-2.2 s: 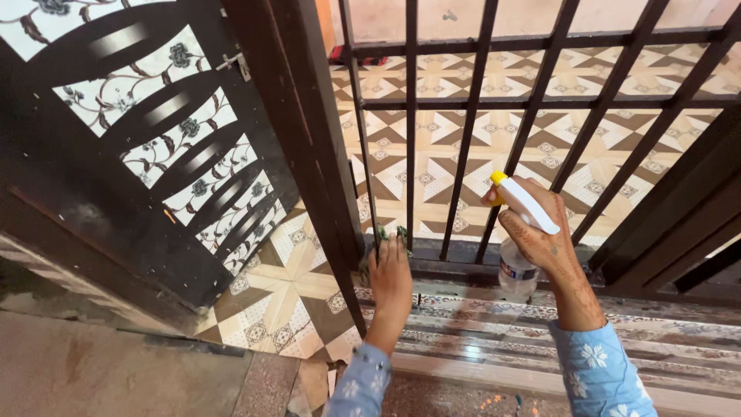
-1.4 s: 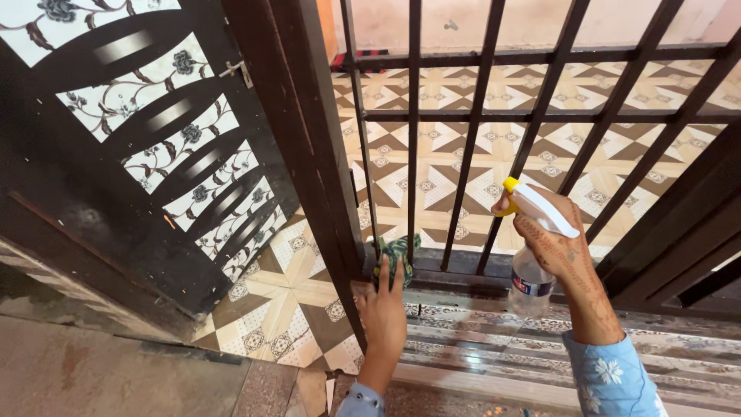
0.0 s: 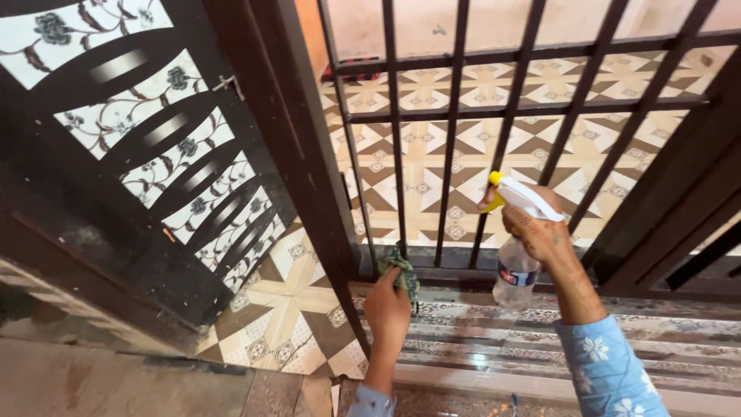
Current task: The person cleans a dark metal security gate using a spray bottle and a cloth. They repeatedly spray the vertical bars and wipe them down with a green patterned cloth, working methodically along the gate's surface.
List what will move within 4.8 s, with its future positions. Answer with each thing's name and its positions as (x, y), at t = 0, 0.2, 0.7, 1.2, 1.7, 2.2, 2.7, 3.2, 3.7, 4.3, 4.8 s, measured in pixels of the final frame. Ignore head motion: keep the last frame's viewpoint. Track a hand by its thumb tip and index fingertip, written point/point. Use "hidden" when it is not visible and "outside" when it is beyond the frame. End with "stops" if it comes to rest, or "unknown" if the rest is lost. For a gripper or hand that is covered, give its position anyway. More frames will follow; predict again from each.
green patterned cloth: (399, 271) (417, 259) (425, 262) (425, 262) (422, 271) (421, 268) (429, 274) (452, 267) (452, 266) (451, 276) (454, 276)
left hand: (399, 284)/(396, 268) (418, 290)/(417, 263) (422, 297)/(425, 260) (425, 295)/(426, 264) (418, 307)/(426, 270) (414, 304)/(426, 272) (433, 298)/(433, 273) (455, 284)/(460, 264) (453, 291)/(460, 262) (449, 303)/(460, 273) (453, 316)/(460, 282)
right hand: (501, 200)/(488, 197) (497, 203)/(487, 201) (504, 207)/(489, 205) (501, 220)/(489, 214) (501, 222)/(490, 218) stops

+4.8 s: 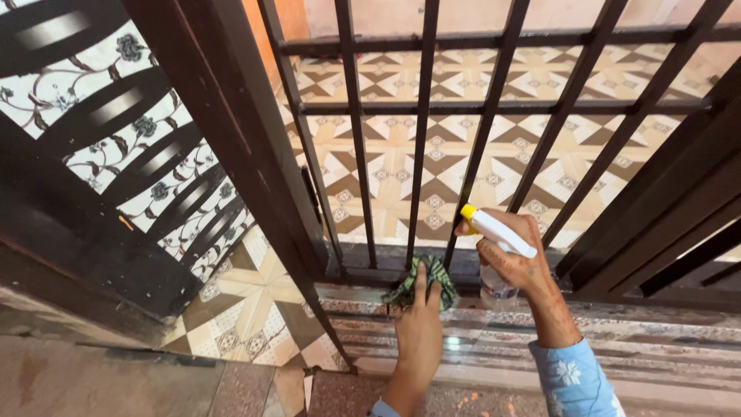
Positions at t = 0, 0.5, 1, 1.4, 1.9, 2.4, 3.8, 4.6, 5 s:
clear spray bottle with white and yellow trigger: (498, 268) (502, 271) (575, 275) (589, 273) (593, 274) (591, 275) (592, 283) (673, 284) (676, 284)
green patterned cloth: (424, 280) (433, 286) (446, 272) (453, 279) (471, 260) (460, 273) (463, 271) (498, 277) (497, 275)
left hand: (421, 323)/(430, 286) (425, 315)/(436, 286) (462, 293)/(469, 255) (454, 307)/(473, 261) (466, 268)/(473, 248) (457, 294)/(465, 263) (459, 298)/(466, 260) (515, 327)/(511, 276) (504, 321)/(507, 275)
right hand: (476, 237)/(462, 227) (478, 242)/(467, 232) (582, 238)/(563, 223) (595, 242)/(565, 230) (595, 243)/(562, 230) (593, 243)/(563, 235) (586, 251)/(561, 240) (648, 249)/(625, 235) (657, 249)/(622, 236)

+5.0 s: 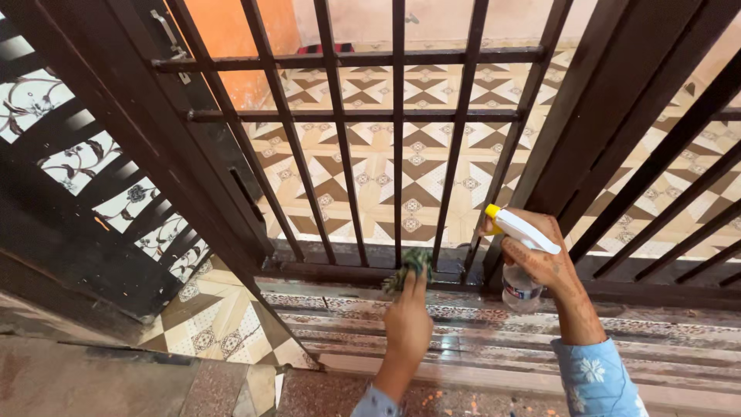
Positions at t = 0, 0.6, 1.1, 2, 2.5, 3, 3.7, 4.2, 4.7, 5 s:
green patterned cloth: (411, 269) (413, 265) (412, 270) (450, 279) (448, 266) (447, 268) (449, 260) (408, 291) (429, 285) (441, 281)
left hand: (416, 311)/(419, 269) (409, 302)/(411, 262) (407, 304)/(416, 264) (453, 293)/(450, 269) (440, 305)/(449, 265) (439, 306)/(451, 267) (452, 280)/(458, 251) (409, 313)/(410, 289) (468, 303)/(440, 277) (456, 295)/(443, 275)

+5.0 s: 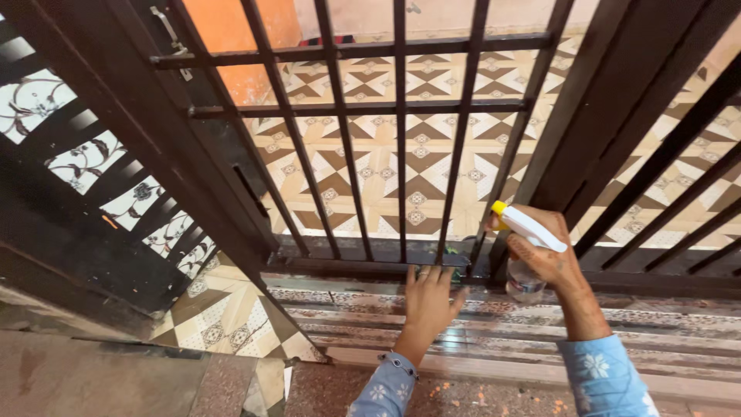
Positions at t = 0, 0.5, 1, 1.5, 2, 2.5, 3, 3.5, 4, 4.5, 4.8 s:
clear spray bottle with white and yellow trigger: (524, 264) (523, 260) (528, 259) (525, 259) (467, 289) (389, 282) (392, 277) (404, 280) (408, 261) (418, 284) (418, 289)
green patterned cloth: (447, 273) (325, 254) (295, 255) (298, 249) (415, 268) (380, 271) (309, 273) (337, 271) (461, 252) (298, 257) (358, 264)
left hand: (462, 287)/(449, 267) (342, 265)/(334, 268) (308, 266)/(302, 261) (314, 259)/(310, 258) (438, 291)/(421, 266) (392, 276)/(388, 270) (313, 270)/(300, 259) (363, 288)/(335, 257) (476, 304)/(471, 277) (316, 270)/(305, 263) (364, 266)/(354, 267)
right hand: (505, 239)/(493, 220) (517, 235)/(501, 223) (522, 233)/(510, 221) (528, 237)/(515, 226) (456, 272)/(447, 246) (382, 266)/(380, 244) (381, 245)/(385, 231) (385, 257)/(386, 226) (389, 258)/(381, 236) (386, 257)/(381, 237) (391, 265)/(385, 239)

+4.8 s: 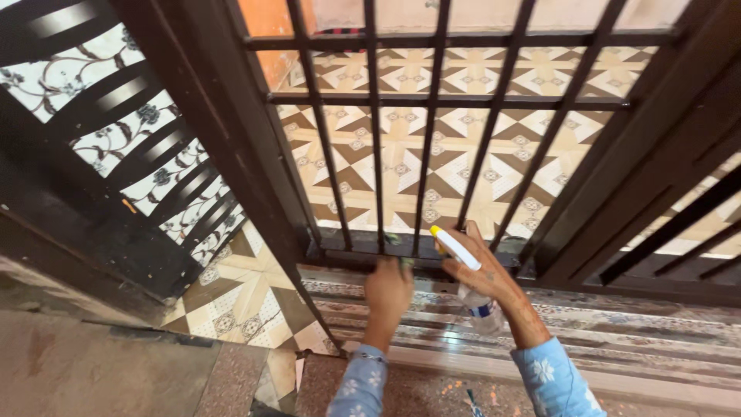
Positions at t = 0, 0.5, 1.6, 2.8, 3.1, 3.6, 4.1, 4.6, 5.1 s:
clear spray bottle with white and yellow trigger: (475, 290) (632, 321) (627, 299) (647, 379) (638, 374) (641, 390) (650, 382) (665, 392) (654, 393)
green patterned cloth: (399, 261) (528, 290) (522, 251) (570, 279) (616, 174) (571, 217) (648, 180) (593, 280) (682, 199)
left hand: (406, 263)/(393, 263) (526, 310)/(533, 279) (524, 284)/(523, 259) (568, 304)/(565, 294) (612, 214)/(625, 184) (589, 227)/(567, 211) (665, 219)/(651, 184) (568, 297)/(573, 289) (660, 227)/(664, 214)
right hand: (447, 264)/(439, 238) (622, 287)/(611, 256) (618, 281)/(606, 257) (648, 344)/(639, 334) (640, 340)/(631, 327) (634, 356)/(623, 343) (638, 350)/(629, 334) (656, 355)/(649, 341) (643, 358)/(633, 342)

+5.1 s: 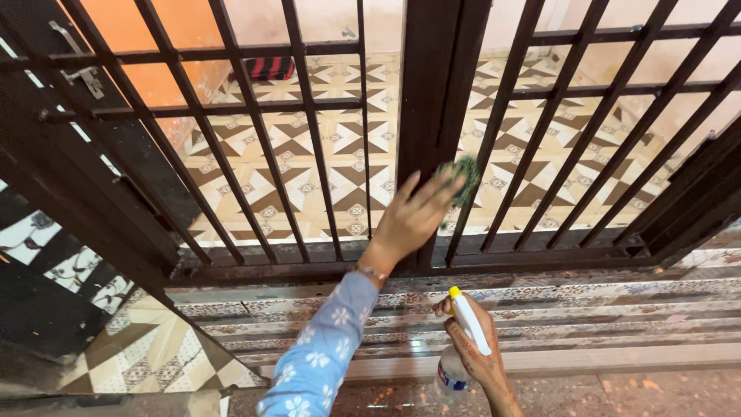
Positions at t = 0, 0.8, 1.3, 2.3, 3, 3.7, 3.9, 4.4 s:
clear spray bottle with white and yellow trigger: (457, 351) (441, 347) (413, 335) (384, 276) (369, 253) stops
green patterned cloth: (460, 181) (442, 284) (434, 291) (426, 202) (436, 157) (434, 128) (427, 156) (402, 249)
left hand: (448, 207)/(451, 195) (458, 384)/(438, 288) (424, 340)/(426, 273) (394, 274)/(383, 232) (381, 252)/(357, 193) (373, 257)/(363, 203) (372, 256)/(359, 195) (375, 256)/(359, 199)
right hand: (448, 322)/(444, 310) (412, 352)/(426, 313) (440, 317)/(454, 268) (426, 209)/(418, 201) (436, 152)/(433, 156) (460, 130)/(448, 126) (420, 153)/(408, 161) (422, 219)/(411, 233)

